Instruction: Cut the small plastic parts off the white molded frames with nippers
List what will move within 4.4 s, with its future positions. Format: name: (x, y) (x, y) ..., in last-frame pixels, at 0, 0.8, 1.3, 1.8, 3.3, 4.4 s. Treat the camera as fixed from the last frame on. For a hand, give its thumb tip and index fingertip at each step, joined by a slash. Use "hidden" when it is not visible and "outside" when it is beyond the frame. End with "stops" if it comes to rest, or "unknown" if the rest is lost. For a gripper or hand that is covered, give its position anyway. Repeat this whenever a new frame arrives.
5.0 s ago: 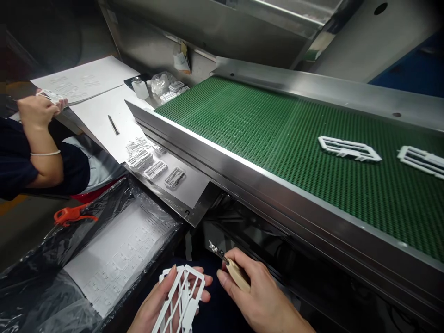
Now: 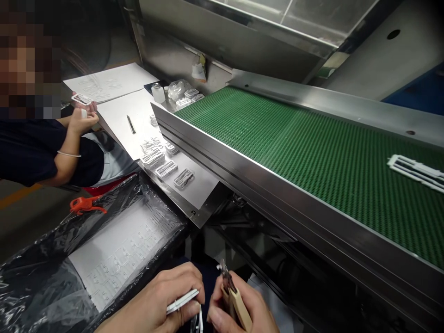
nippers with beige handles: (234, 296) (223, 288) (233, 288) (226, 290) (239, 321) (252, 294)
white molded plastic frames: (187, 304) (189, 306) (193, 312) (197, 312) (204, 315) (205, 311)
left hand: (204, 304)/(207, 315) (206, 312)/(211, 310) (207, 309)/(212, 315) (214, 311)/(219, 318) (222, 301)/(214, 327) (218, 329)/(208, 296)
right hand: (208, 313)/(216, 305) (214, 311)/(213, 300) (226, 305)/(225, 302) (222, 313)/(218, 308) outside/(233, 292) (258, 305)/(254, 310)

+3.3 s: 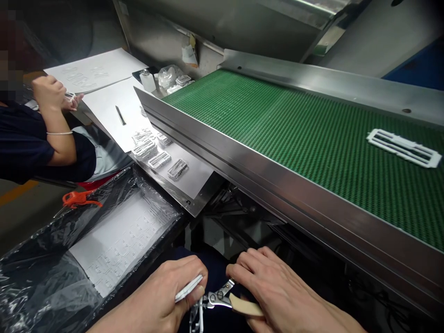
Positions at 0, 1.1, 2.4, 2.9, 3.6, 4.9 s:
nippers with beige handles: (229, 299) (243, 274) (225, 267) (226, 267) (225, 269) (224, 259)
white molded plastic frames: (191, 294) (197, 291) (180, 278) (180, 277) (178, 281) (184, 278)
left hand: (210, 281)/(202, 305) (209, 307)/(200, 278) (190, 254)/(201, 260) (183, 251)/(202, 254) (182, 255)/(201, 255) (185, 251)/(203, 246)
right hand: (251, 315)/(224, 273) (249, 284)/(244, 289) (235, 284)/(222, 255) (236, 279)/(224, 257) (234, 276)/(233, 278) (234, 258)/(226, 246)

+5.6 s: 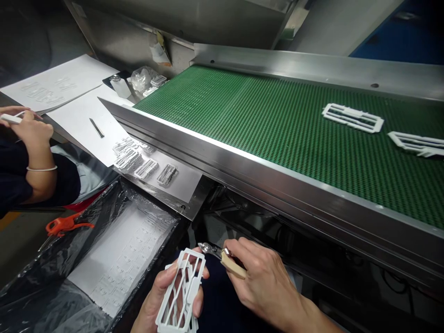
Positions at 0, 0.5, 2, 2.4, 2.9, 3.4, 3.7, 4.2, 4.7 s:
nippers with beige handles: (223, 257) (223, 253) (223, 282) (222, 282) (221, 285) (221, 270) (216, 258) (224, 247) (224, 233)
white molded plastic frames: (182, 291) (182, 287) (178, 272) (178, 272) (176, 275) (178, 275) (186, 280) (189, 279) (193, 277)
left hand: (180, 261)/(200, 259) (180, 255)/(200, 254) (185, 254)/(181, 250) (184, 256)/(181, 252) (182, 259)/(178, 255) (184, 258)/(180, 254) (193, 262)/(189, 258) (195, 257)/(191, 255) (178, 238)/(195, 241)
right hand: (231, 260)/(228, 263) (215, 254)/(221, 261) (213, 290)/(216, 281) (212, 289)/(215, 282) (209, 287)/(224, 299) (210, 277)/(219, 277) (202, 263)/(205, 265) (205, 258)/(213, 255) (208, 247)/(215, 245)

